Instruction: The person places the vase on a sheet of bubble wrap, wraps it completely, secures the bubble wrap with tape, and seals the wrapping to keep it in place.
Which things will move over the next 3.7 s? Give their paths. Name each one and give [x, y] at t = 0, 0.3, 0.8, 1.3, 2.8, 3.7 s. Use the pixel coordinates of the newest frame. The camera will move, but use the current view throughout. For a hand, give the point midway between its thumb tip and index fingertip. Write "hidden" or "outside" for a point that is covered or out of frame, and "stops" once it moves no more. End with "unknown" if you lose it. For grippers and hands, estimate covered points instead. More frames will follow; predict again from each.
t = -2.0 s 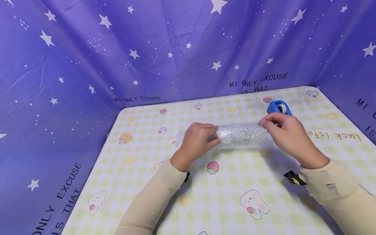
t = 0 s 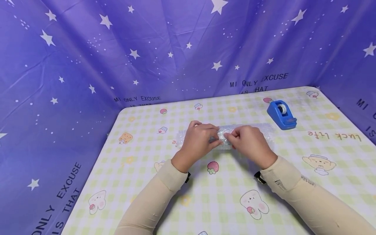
left hand: [225, 142] [224, 142] [224, 141] [223, 139] [217, 131] unknown
right hand: [234, 141] [235, 143] [236, 146] [237, 152] [233, 155] unknown

